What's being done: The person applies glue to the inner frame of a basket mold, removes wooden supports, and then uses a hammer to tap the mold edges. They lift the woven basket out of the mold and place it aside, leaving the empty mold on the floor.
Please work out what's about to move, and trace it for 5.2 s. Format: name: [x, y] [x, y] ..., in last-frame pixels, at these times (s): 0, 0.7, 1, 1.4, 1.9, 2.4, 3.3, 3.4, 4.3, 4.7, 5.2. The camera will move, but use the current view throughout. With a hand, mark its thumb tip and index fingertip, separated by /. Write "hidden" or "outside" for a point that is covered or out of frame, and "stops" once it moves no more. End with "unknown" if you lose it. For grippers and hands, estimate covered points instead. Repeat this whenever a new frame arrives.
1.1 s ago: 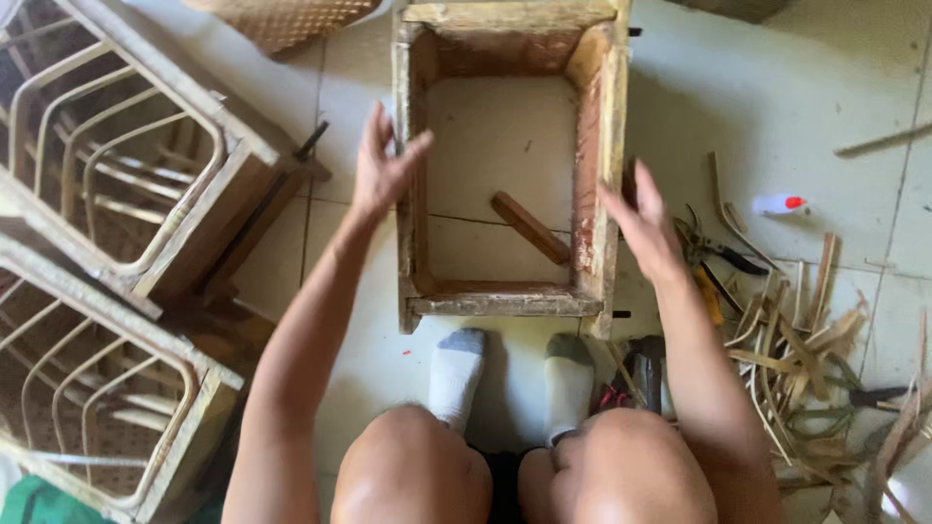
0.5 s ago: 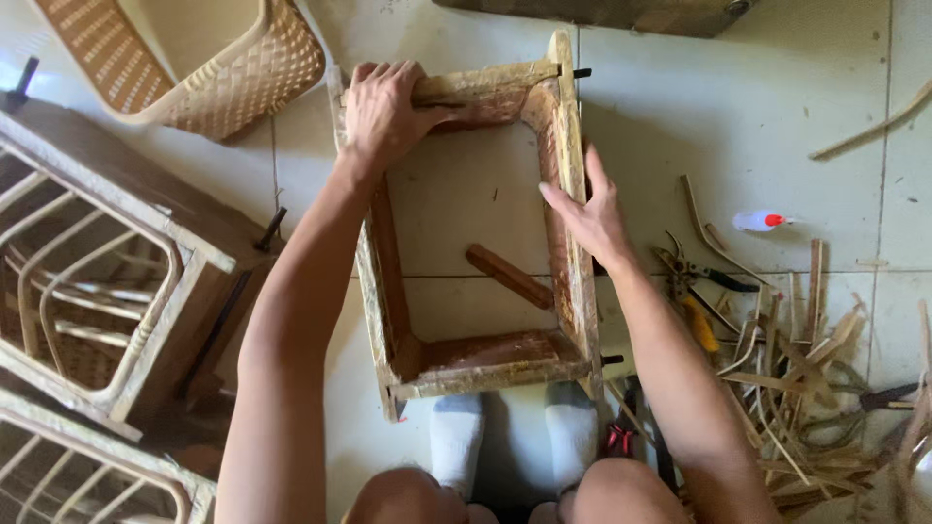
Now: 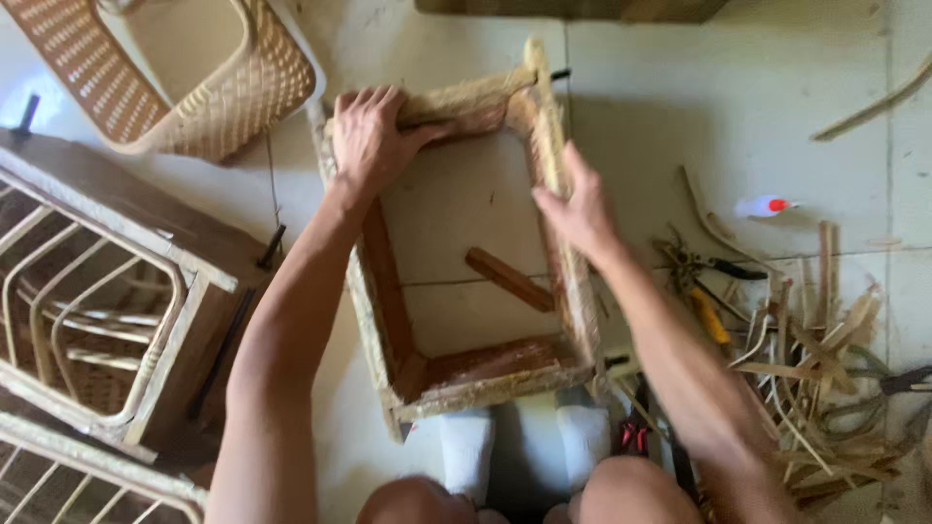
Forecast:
empty rectangular wooden mold: [463, 245] [460, 232] [456, 243] [455, 269] [455, 269] [455, 265] [454, 246] [456, 257] [450, 254] [456, 242] [458, 239]
left hand: [448, 129]/[405, 106] [357, 184]/[305, 146] [423, 409]/[400, 378] [280, 361]/[278, 328] [276, 246]/[302, 233] [329, 111]/[305, 131] [323, 101]/[336, 121] [323, 104]/[332, 125] [318, 110]/[327, 116] [320, 101]/[332, 118] [326, 94]/[337, 117]
right hand: [539, 187]/[572, 141] [604, 182]/[602, 163] [596, 285]/[582, 265] [633, 253]/[624, 242] [594, 215]/[582, 214] [561, 125]/[550, 137] [540, 92]/[515, 100] [541, 90]/[515, 97] [532, 92]/[507, 98] [538, 88]/[510, 93] [540, 82]/[513, 86]

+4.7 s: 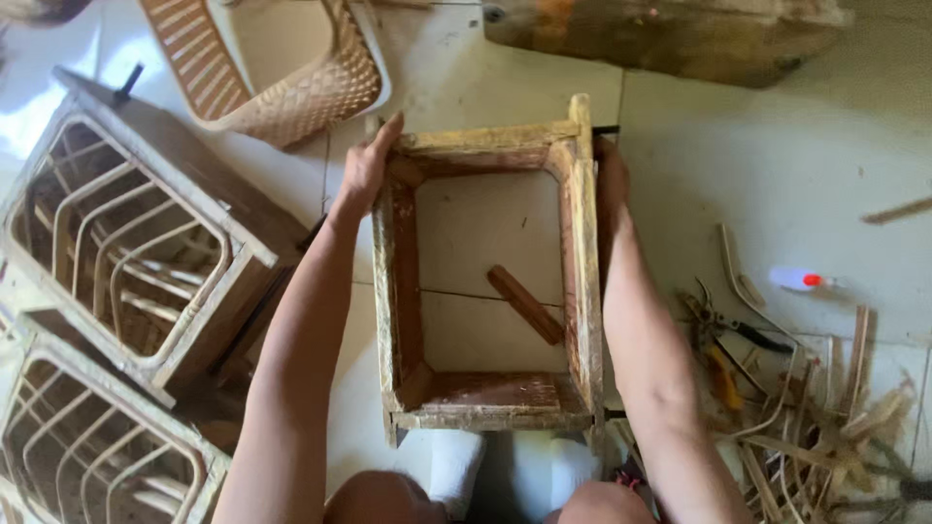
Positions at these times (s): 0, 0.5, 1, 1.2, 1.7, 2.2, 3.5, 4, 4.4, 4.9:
left hand: [392, 132]/[400, 146] [398, 127]/[404, 146] [401, 129]/[402, 142] [396, 138]/[399, 138] [373, 231]/[374, 212] [381, 126]/[392, 145] [436, 427]/[413, 402] [452, 450]/[421, 406] [464, 433]/[456, 404] [467, 426]/[457, 400]
right hand: [595, 147]/[567, 148] [597, 142]/[571, 142] [599, 112]/[570, 126] [602, 130]/[590, 149] [624, 189]/[617, 183] [589, 139]/[577, 142] [574, 415]/[601, 402] [588, 418]/[617, 413] [592, 419]/[622, 407] [598, 414]/[627, 421]

